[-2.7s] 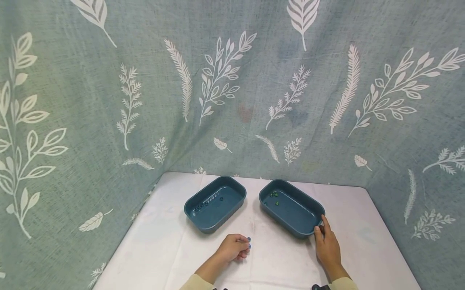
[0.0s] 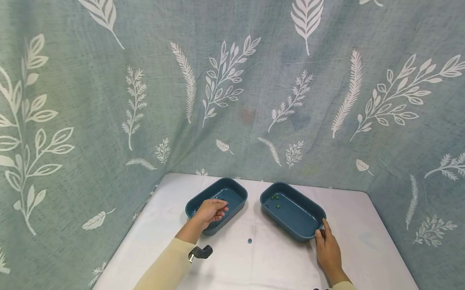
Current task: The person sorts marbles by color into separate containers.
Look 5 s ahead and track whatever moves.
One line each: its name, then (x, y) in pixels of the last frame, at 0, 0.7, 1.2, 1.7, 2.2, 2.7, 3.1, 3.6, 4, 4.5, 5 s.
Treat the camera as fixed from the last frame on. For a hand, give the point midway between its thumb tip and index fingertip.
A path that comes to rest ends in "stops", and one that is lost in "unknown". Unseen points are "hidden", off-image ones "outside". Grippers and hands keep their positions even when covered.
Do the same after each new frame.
left hand: (218, 204) (214, 196) (211, 198) (210, 200) (210, 201) (210, 200) (214, 192) (226, 206) (231, 224) (235, 238) (241, 238)

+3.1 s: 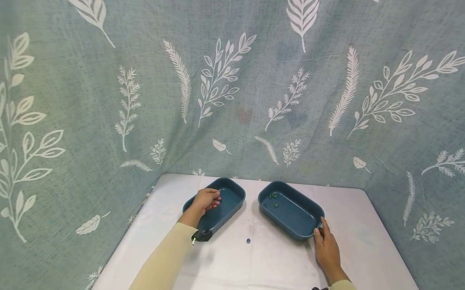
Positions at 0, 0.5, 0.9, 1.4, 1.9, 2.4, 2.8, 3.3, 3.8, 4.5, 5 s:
blue glass marble: (248, 241) (248, 241) (248, 241) (248, 241) (248, 241) hidden hidden hidden (241, 225) hidden hidden
left hand: (211, 193) (223, 207) (229, 224) (233, 238) (239, 239) (242, 241) (242, 240) (240, 235) (234, 224) (223, 206) (216, 202)

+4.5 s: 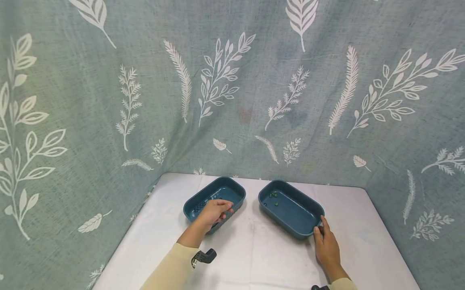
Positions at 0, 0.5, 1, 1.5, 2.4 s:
left hand: (223, 205) (216, 201) (212, 202) stops

